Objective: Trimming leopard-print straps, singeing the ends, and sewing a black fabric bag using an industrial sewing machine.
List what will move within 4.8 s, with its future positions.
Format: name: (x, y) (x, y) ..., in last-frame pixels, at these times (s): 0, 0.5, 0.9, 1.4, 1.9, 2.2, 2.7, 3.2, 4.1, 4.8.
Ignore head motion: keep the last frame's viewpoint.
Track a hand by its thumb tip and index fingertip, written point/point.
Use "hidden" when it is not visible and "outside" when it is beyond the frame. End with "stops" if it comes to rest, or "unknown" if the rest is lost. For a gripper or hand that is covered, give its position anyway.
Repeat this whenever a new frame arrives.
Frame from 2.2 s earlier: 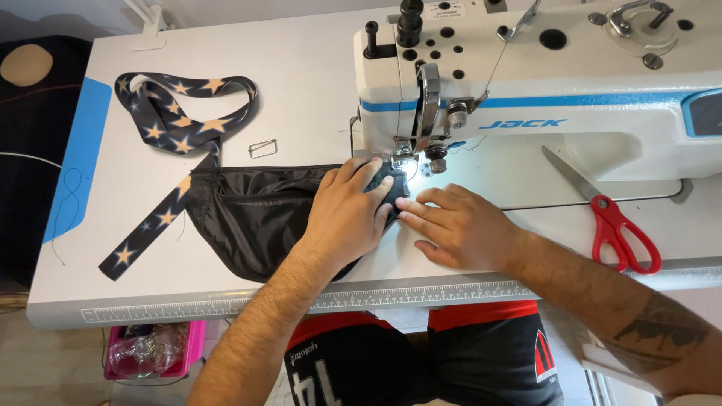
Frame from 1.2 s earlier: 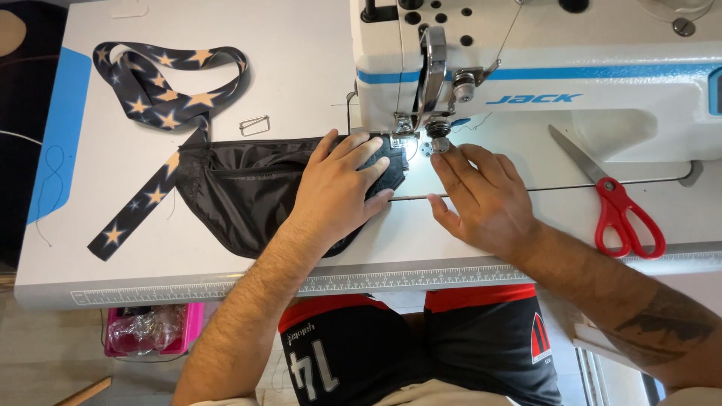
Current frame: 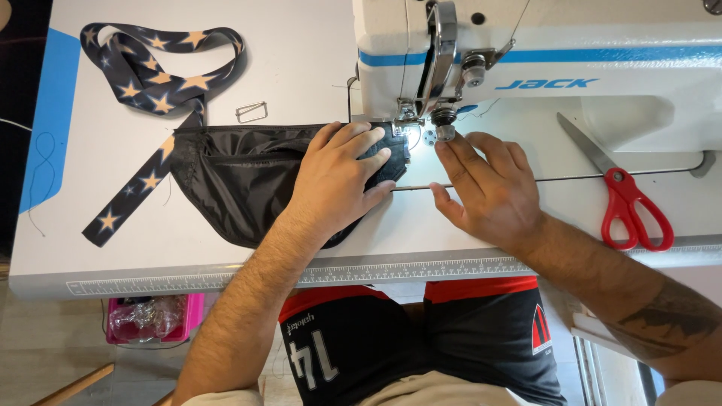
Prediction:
left hand: (387, 182)/(386, 153) (387, 182)/(387, 154) (387, 180)/(388, 151) (390, 177)/(388, 147) (390, 173)/(387, 144) (388, 174)/(387, 146) (387, 176)/(386, 148) (390, 174)/(385, 143) (391, 172)/(384, 142) (390, 158)/(385, 139)

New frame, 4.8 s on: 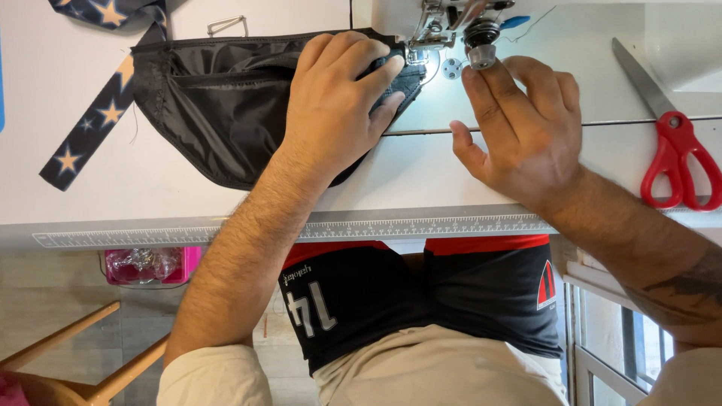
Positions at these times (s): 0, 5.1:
black fabric waist bag with star-print strap: (257, 107) (252, 64)
left hand: (402, 92)/(397, 66) (398, 87)/(392, 17)

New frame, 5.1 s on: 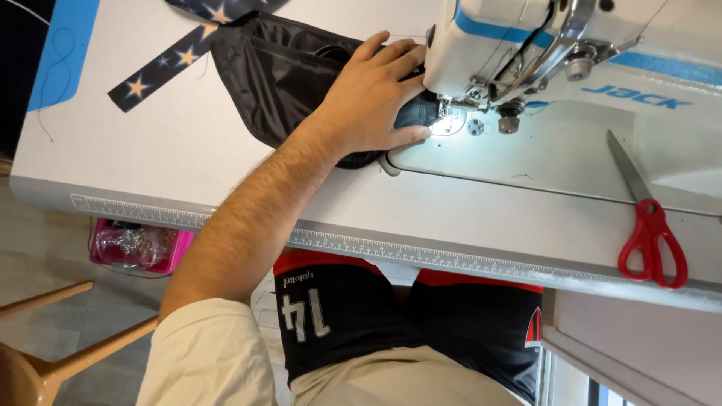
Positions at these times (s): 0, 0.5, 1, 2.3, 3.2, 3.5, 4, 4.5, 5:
black fabric waist bag with star-print strap: (310, 90) (280, 121) (201, 174) (215, 171) (248, 174) (242, 173) (244, 174) (237, 153) (230, 144)
red-handled scissors: (650, 211) (650, 211) (650, 211) (425, 245) (480, 237) (470, 225) (445, 208) (601, 185) (614, 170)
left hand: (428, 134)/(434, 79) (389, 155)/(395, 101) (317, 192)/(315, 129) (337, 137)/(332, 139) (374, 192)/(397, 163) (380, 177)/(381, 161) (381, 174)/(373, 157) (373, 118)/(359, 109) (474, 106)/(462, 111)

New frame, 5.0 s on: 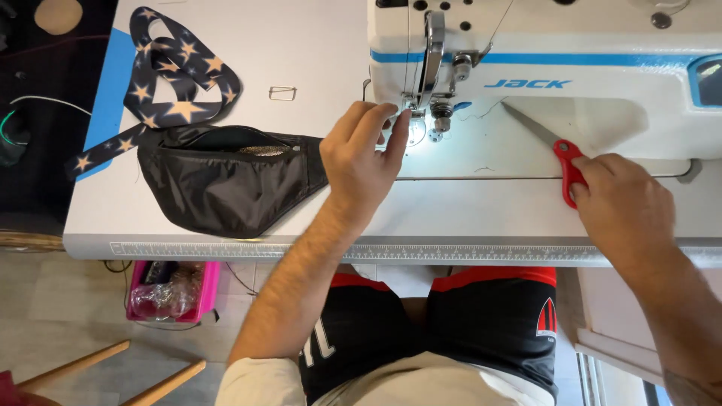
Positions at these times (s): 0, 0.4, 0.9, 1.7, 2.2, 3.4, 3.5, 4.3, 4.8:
red-handled scissors: (563, 148) (564, 151) (567, 149) (567, 149) (577, 165) (555, 157) (574, 151) stops
black sewing thread: hidden (410, 118) (406, 124) (405, 147) (397, 211) hidden hidden (411, 153) (400, 144)
left hand: (403, 110)/(395, 115) (405, 117)/(397, 123) (402, 119)/(399, 132) (402, 179)/(396, 194) (364, 365)/(351, 374) (385, 301)/(395, 283) (383, 300)/(390, 285) (428, 314)/(403, 304) (381, 178)/(373, 181)
right hand: (586, 186)/(582, 172) (585, 190)/(580, 170) (587, 191)/(583, 170) (586, 186)/(586, 171) (596, 200)/(585, 163) (569, 196)/(572, 153) (601, 188)/(600, 151) (421, 135)/(410, 139) (421, 151)/(413, 153)

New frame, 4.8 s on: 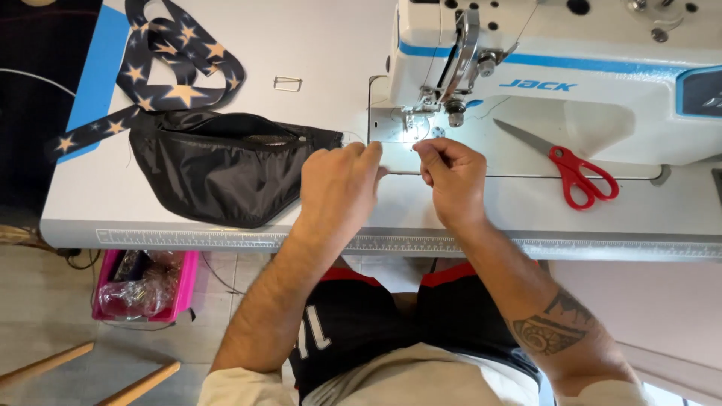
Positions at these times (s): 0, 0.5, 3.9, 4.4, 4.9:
black sewing thread: (400, 143) (401, 152) (408, 235) stops
left hand: (384, 175)/(376, 177) (427, 296)/(412, 283) unknown
right hand: (420, 150)/(412, 152) (402, 132)/(400, 141) (424, 127)/(442, 122) (415, 122)/(432, 125) (416, 119)/(449, 126)

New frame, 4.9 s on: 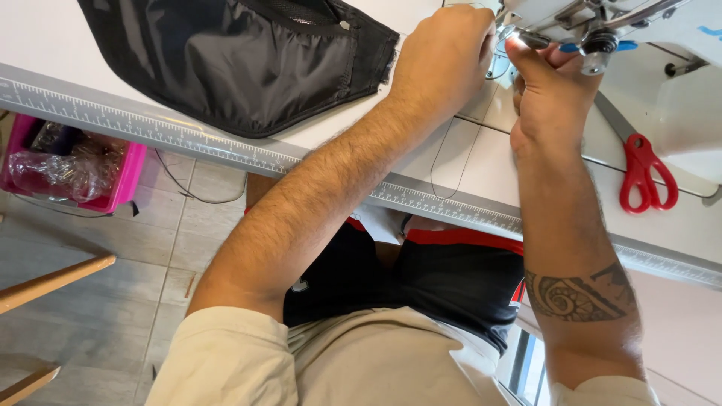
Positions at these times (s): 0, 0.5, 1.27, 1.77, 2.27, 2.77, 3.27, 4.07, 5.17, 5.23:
black sewing thread: (440, 194) (440, 196) (442, 195) (488, 120) (490, 132) (477, 158) (448, 157) (448, 173) stops
left hand: (475, 38)/(472, 53) (477, 40)/(473, 44) (503, 35)/(494, 48) (466, 222)/(484, 236) (391, 305)/(387, 307) (506, 374)/(489, 360) unknown
right hand: (508, 44)/(554, 68) (506, 45)/(548, 66) (515, 61)/(548, 81) (536, 57)/(543, 63) (556, 63)/(554, 80) (550, 70)/(560, 89) (554, 72)/(562, 71) (545, 72)/(549, 67) stops

